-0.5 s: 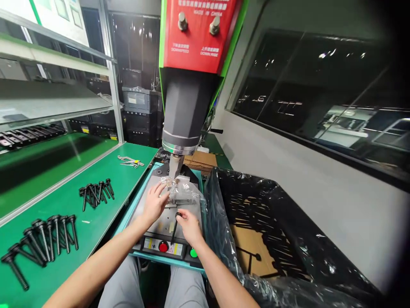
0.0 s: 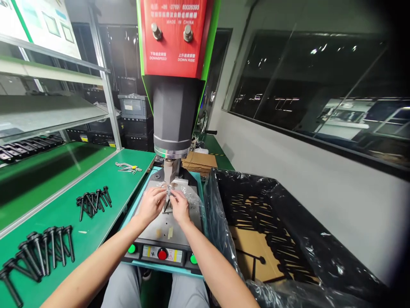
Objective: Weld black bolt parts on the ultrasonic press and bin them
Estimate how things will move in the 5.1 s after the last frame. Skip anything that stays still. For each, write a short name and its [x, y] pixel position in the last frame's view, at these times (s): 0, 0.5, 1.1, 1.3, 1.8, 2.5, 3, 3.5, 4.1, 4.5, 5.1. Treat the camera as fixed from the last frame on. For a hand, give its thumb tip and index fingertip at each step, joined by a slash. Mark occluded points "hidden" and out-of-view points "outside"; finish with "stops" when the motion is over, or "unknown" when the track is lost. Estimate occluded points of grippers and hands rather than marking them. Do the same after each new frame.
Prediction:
black plastic bolt: [167, 203] [169, 197] hidden hidden hidden hidden hidden hidden hidden [168, 196] [171, 218]
left hand: [165, 197]/[168, 193] [164, 192]/[168, 189] [161, 203]/[166, 200] [161, 205]/[166, 199] [131, 243]/[125, 232] [131, 243]/[127, 233] [133, 248]/[127, 233] [132, 234]/[125, 227] [160, 200]/[157, 197] [159, 189]/[156, 187] [161, 198]/[156, 196]
right hand: [172, 196]/[168, 191] [169, 186]/[168, 185] [178, 204]/[174, 199] [177, 217]/[173, 214] [198, 258]/[204, 244] [199, 258]/[206, 244] [199, 262]/[206, 245] [195, 247]/[194, 241] [175, 202]/[174, 194] [168, 189]/[168, 183] [166, 221]/[170, 216]

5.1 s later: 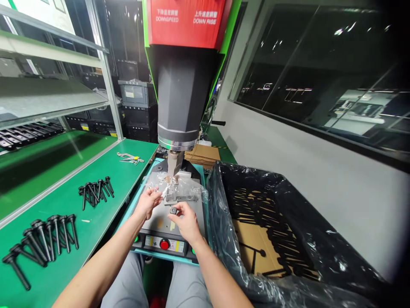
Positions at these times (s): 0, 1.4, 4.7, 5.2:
left hand: [164, 191]/[158, 189] [76, 223]/[66, 227] unknown
right hand: [169, 215]/[173, 210] [152, 235]/[156, 230] unknown

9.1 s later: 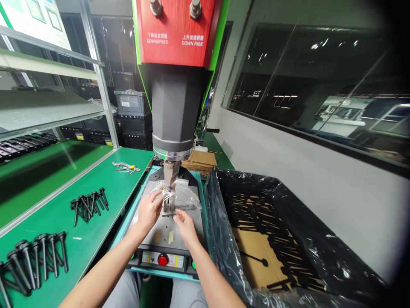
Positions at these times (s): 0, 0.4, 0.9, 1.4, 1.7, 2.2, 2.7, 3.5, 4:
black plastic bolt: [169, 198] [169, 198] [169, 198] [169, 198] [169, 198] [169, 198] [169, 198] [169, 199] [142, 257]
left hand: [163, 200]/[166, 197] [158, 207]/[161, 196] [127, 252]/[122, 240] [129, 252]/[124, 240] [129, 254]/[124, 240] [128, 256]/[123, 241] [119, 275]/[111, 265] [118, 285]/[118, 280] [138, 269]/[140, 250]
right hand: [174, 215]/[175, 210] [189, 241]/[189, 238] [201, 264]/[208, 254] [201, 266]/[208, 253] [201, 267]/[209, 254] [188, 248]/[188, 239] [171, 205]/[173, 196] [169, 193]/[171, 190] [137, 263]/[140, 253]

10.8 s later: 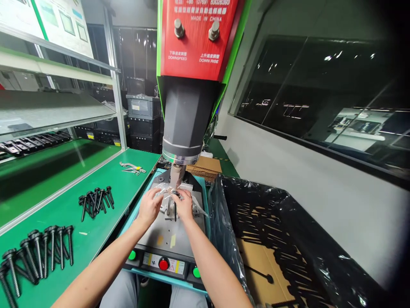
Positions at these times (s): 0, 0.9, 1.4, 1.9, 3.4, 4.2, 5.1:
left hand: [162, 198]/[164, 197] [159, 198]/[160, 198] [158, 198]/[159, 199] [157, 200]/[159, 200] [130, 250]/[126, 241] [127, 252]/[125, 244] [166, 201]/[166, 199]
right hand: [174, 195]/[174, 191] [174, 193]/[174, 188] [172, 192]/[175, 189] [186, 190]/[185, 194] [199, 268]/[209, 254] [202, 271]/[210, 256] [177, 204]/[175, 200]

